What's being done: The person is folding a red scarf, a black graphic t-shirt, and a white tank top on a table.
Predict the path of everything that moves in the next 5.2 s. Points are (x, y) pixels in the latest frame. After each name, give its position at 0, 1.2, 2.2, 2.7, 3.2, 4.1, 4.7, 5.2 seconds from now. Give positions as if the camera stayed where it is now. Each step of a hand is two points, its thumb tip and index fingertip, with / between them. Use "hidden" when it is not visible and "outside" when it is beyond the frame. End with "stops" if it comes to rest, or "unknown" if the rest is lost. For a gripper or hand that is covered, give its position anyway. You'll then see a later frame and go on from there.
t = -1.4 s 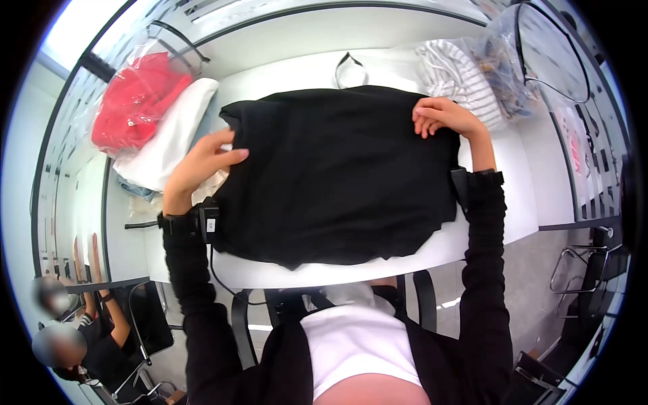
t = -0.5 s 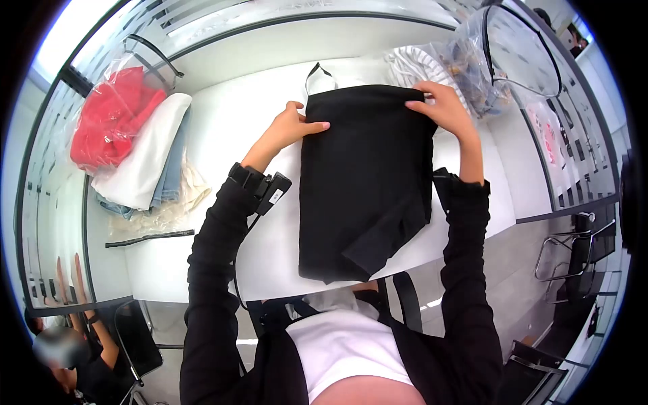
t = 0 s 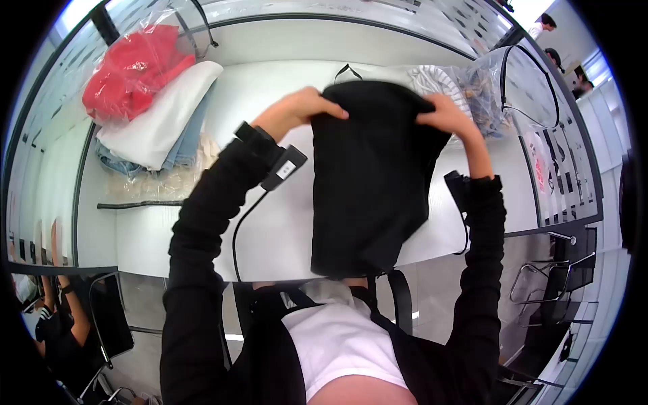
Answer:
black t-shirt: (371, 174) (312, 174) hidden hidden hidden hidden hidden hidden
white tank top with black lettering: (380, 75) (380, 75) (380, 75) (381, 116) (240, 91) (266, 112) (284, 72) (290, 101)
left hand: (346, 113)/(338, 111) (291, 229)/(313, 185) (279, 86)/(286, 89) (357, 120)/(352, 107) (247, 63)/(254, 58) (262, 55)/(267, 58) (115, 57)/(128, 38) (101, 63)/(110, 51)
right hand: (418, 120)/(418, 108) (388, 160)/(392, 138) (402, 177)/(401, 170) (384, 178)/(373, 148) (359, 137)/(357, 116) (280, 146)/(288, 121) (417, 66)/(420, 55) (483, 64)/(490, 60)

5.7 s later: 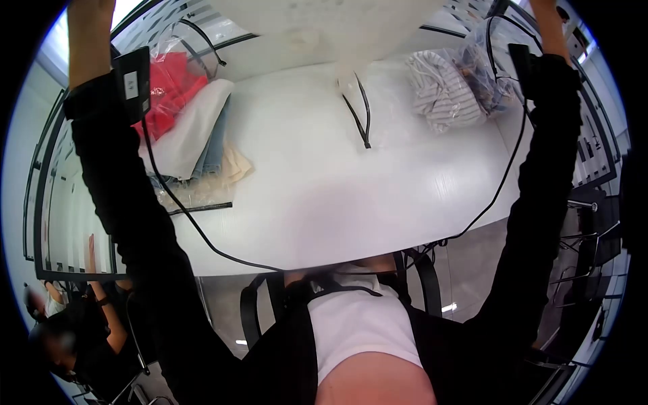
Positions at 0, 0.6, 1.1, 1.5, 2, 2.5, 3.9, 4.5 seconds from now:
white tank top with black lettering: (329, 25) (355, 170) (345, 113) (344, 130) (343, 153) (348, 177) (349, 149) (346, 158)

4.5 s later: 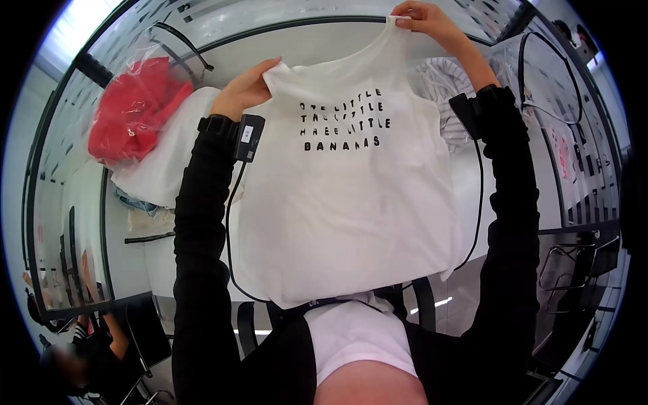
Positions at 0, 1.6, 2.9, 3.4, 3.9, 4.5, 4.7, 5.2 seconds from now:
white tank top with black lettering: (346, 182) hidden (340, 172) (340, 179) (344, 176) (343, 177) (343, 177) (340, 167)

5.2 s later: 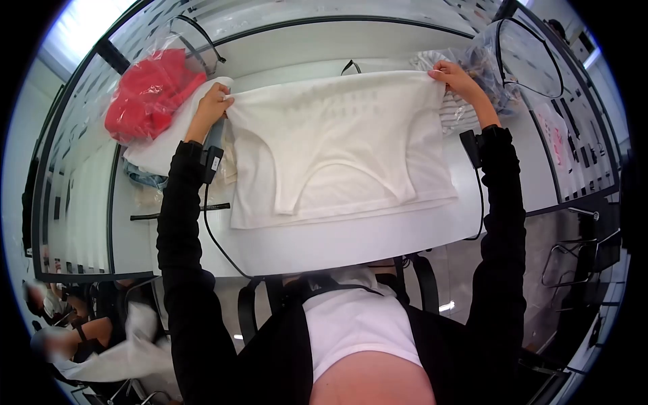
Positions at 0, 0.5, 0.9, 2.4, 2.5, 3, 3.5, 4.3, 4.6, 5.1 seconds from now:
white tank top with black lettering: (340, 147) (351, 174) (350, 180) (310, 62) (329, 50) (323, 204) (322, 180) (327, 232) (328, 228) (326, 217)
left hand: (233, 99)/(230, 93) (345, 114)/(354, 105) (361, 117)/(355, 106) outside outside (271, 262)/(274, 255) (222, 191)/(223, 175) (266, 285)/(270, 276) (258, 223)/(257, 215) (286, 221)/(266, 194)
right hand: (428, 73)/(434, 75) (370, 105)/(362, 97) (364, 130)/(360, 113) outside outside (394, 253)/(390, 245) (403, 146)/(396, 128) (405, 272)/(394, 266) (385, 202)/(383, 187) (360, 223)/(351, 204)

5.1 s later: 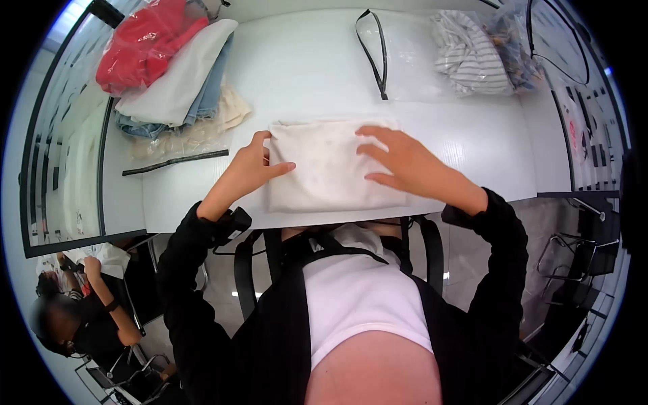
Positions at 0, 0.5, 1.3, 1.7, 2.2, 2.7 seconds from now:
white tank top with black lettering: (334, 167) (331, 176) (321, 107) (346, 170) (334, 20) (340, 144)
left hand: (290, 169)/(268, 140) (285, 196)/(264, 169) (298, 157)/(306, 145) (295, 187)/(303, 167) (271, 51)/(284, 36) (296, 173)/(301, 156)
right hand: (373, 174)/(364, 153) (295, 162)/(263, 139) (372, 136)/(362, 130) (394, 173)/(375, 152) (397, 41)/(374, 22) (388, 164)/(373, 138)

